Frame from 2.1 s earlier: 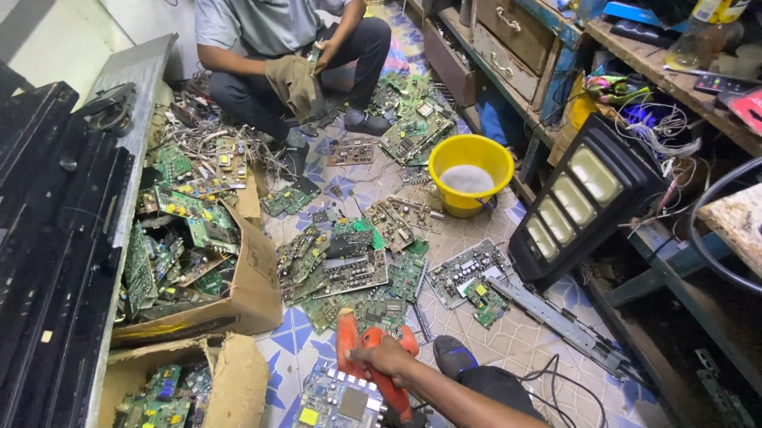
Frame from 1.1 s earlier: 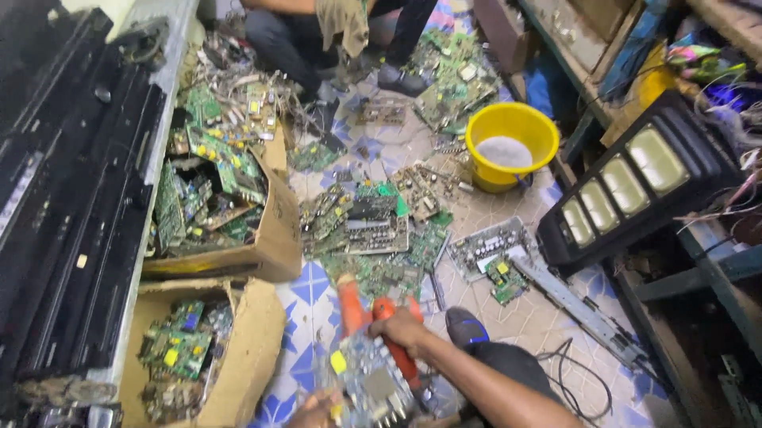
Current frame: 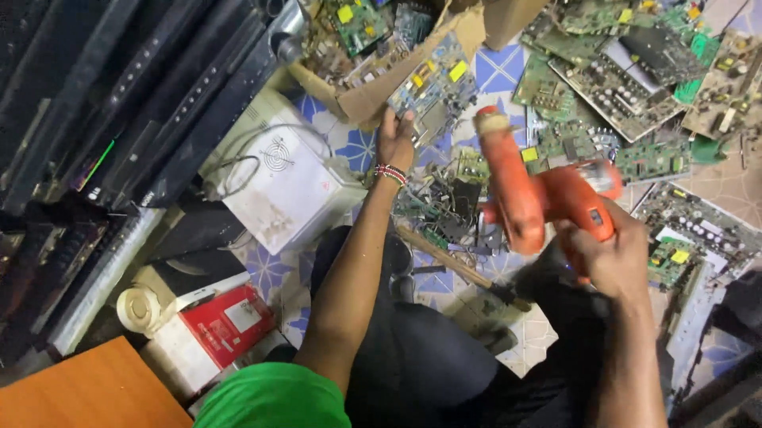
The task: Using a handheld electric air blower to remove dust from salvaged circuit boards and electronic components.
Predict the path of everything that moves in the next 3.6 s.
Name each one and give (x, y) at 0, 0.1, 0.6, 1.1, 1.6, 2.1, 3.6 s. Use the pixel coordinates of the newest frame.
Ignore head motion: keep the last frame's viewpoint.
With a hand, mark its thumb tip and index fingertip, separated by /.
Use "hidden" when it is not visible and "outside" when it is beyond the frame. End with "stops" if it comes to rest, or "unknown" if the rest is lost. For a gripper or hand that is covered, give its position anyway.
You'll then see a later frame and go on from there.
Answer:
orange electric air blower: (548, 196) (533, 211) (540, 200) (521, 208) (537, 200) (502, 210) (600, 222)
blue circuit board with yellow transformer: (432, 89) (445, 95) (450, 96) (444, 92) (441, 87) (445, 83) (485, 114)
left hand: (410, 116)/(399, 108) (418, 115)/(405, 107) (423, 117)/(421, 103) (412, 112)/(406, 99) (408, 110)/(401, 95) (411, 109)/(398, 96) (438, 121)/(427, 109)
right hand: (568, 234)/(575, 217) (552, 244)/(557, 220) (550, 234)/(552, 218) (538, 239)/(536, 225) (557, 233)/(557, 221) (528, 239)/(528, 227) (628, 235)/(641, 228)

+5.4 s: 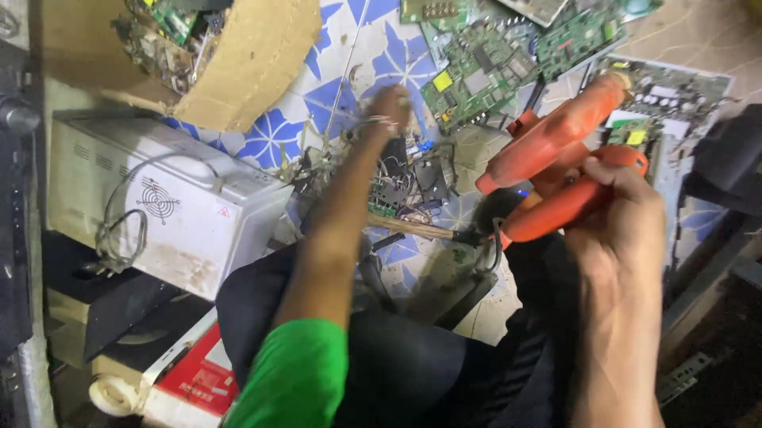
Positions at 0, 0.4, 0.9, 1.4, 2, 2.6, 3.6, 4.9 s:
orange electric air blower: (566, 166) (559, 167) (548, 165) (425, 180) (418, 189) (411, 201) (418, 193) (507, 163)
green circuit board with silver heatsink: (476, 74) (484, 70) (377, 70) (303, 82) (279, 68) (282, 69) (241, 87) (273, 69)
left hand: (405, 103)/(408, 97) (459, 104)/(434, 62) (389, 82)/(363, 87) (317, 116)/(310, 109) (296, 100)/(285, 90) (292, 102)/(272, 81) (231, 85)/(231, 76) (272, 76)/(249, 94)
right hand: (589, 171)/(603, 171) (590, 193)/(580, 171) (549, 163)/(569, 161) (449, 208)/(458, 202) (444, 218)/(443, 191) (443, 225)/(431, 206) (458, 227)/(445, 207) (524, 130)/(517, 141)

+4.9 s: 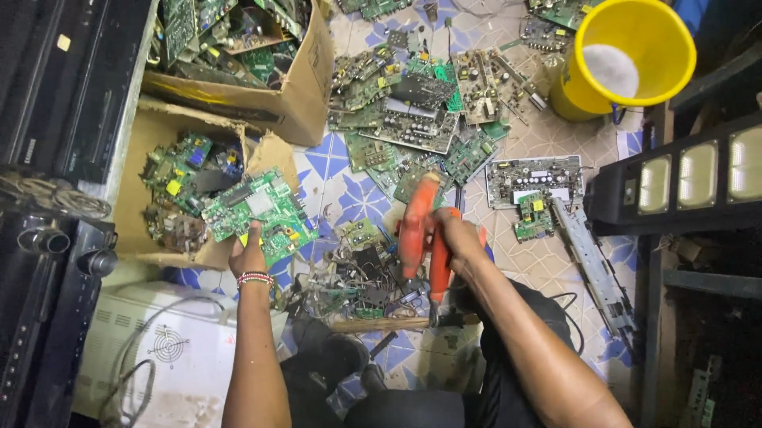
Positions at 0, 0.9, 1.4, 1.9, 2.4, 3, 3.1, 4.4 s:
orange electric air blower: (429, 238) (410, 247) (368, 245) (368, 243) (374, 247) (394, 239) (407, 239) (436, 246)
green circuit board with silver heatsink: (260, 216) (240, 222) (166, 183) (184, 181) (182, 158) stops
left hand: (258, 225)/(241, 242) (237, 234)/(240, 240) (174, 192)/(190, 204) (216, 191)/(207, 198) (219, 170)/(222, 185) (198, 180)/(196, 174) (235, 169)/(238, 168) (397, 260)/(398, 263)
right hand: (429, 214)/(430, 223) (418, 211)/(416, 228) (391, 216)/(380, 235) (387, 221)/(375, 232) (389, 223)/(378, 231) (398, 227)/(391, 246) (396, 230)/(396, 238) (419, 225)/(420, 240)

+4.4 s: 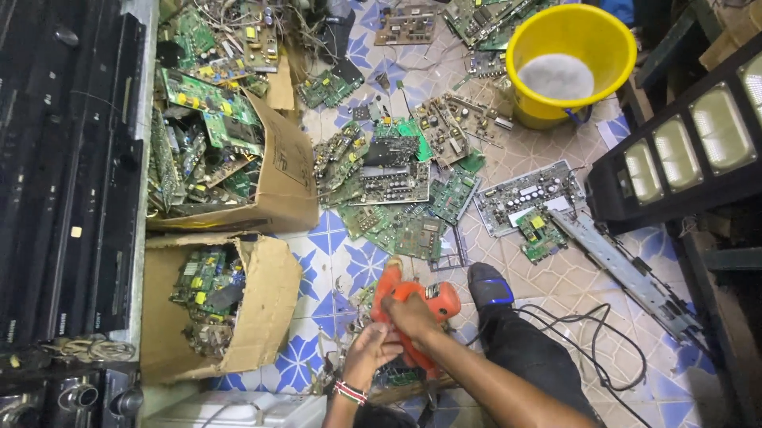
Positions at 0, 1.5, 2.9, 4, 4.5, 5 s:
orange electric air blower: (411, 309) (412, 316) (405, 324) (405, 323) (406, 319) (397, 312)
left hand: (386, 329)/(391, 329) (388, 342)/(392, 329) (388, 340)/(392, 339) (388, 340)/(395, 339) (386, 340)/(392, 347) (312, 236)/(313, 250)
right hand: (386, 296)/(398, 306) (377, 332)/(398, 319) (382, 332)/(401, 316) (383, 331)/(402, 319) (382, 331)/(404, 318) (367, 317)/(385, 313)

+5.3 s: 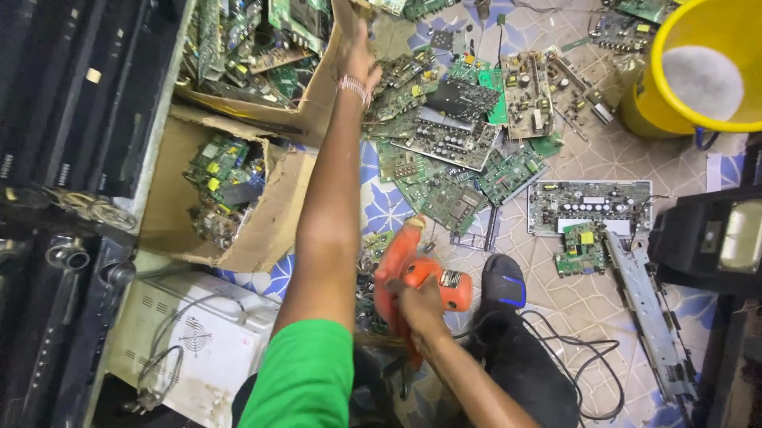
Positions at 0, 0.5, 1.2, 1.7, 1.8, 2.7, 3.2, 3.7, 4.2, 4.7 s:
orange electric air blower: (417, 283) (412, 281) (410, 273) (368, 303) (370, 303) (415, 274) (477, 266) (461, 273) (365, 284) (351, 302)
long narrow green circuit board: (391, 5) (298, 127) (222, 228) (221, 221) (222, 222) (210, 221) stops
small dusty green circuit board: (452, 202) (452, 202) (452, 202) (452, 202) (452, 202) (452, 202) (451, 195) (361, 213) (277, 236) (273, 242)
left hand: (362, 20)/(371, 52) outside (248, 260)/(258, 257) (265, 245)/(254, 232) (262, 242)/(254, 235) (353, 251)/(357, 247) (448, 212)/(413, 186) (356, 224)/(347, 216) (274, 244)/(276, 241) (267, 254)/(264, 242)
right hand: (391, 284)/(402, 278) (385, 281)/(396, 280) (401, 266)/(411, 267) (364, 297)/(363, 291) (366, 293)/(366, 291) (405, 256)/(413, 255) (457, 265)/(470, 276) (443, 264)/(451, 267) (379, 317)/(379, 296) (383, 333)/(380, 320)

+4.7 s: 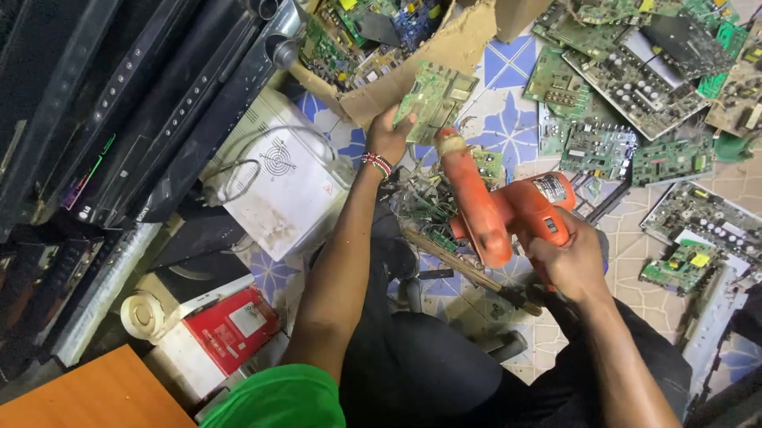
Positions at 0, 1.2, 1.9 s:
orange electric air blower: (506, 208) (508, 212) (560, 215)
right hand: (531, 253)/(531, 240) (540, 253)/(537, 239) (563, 228)/(567, 224)

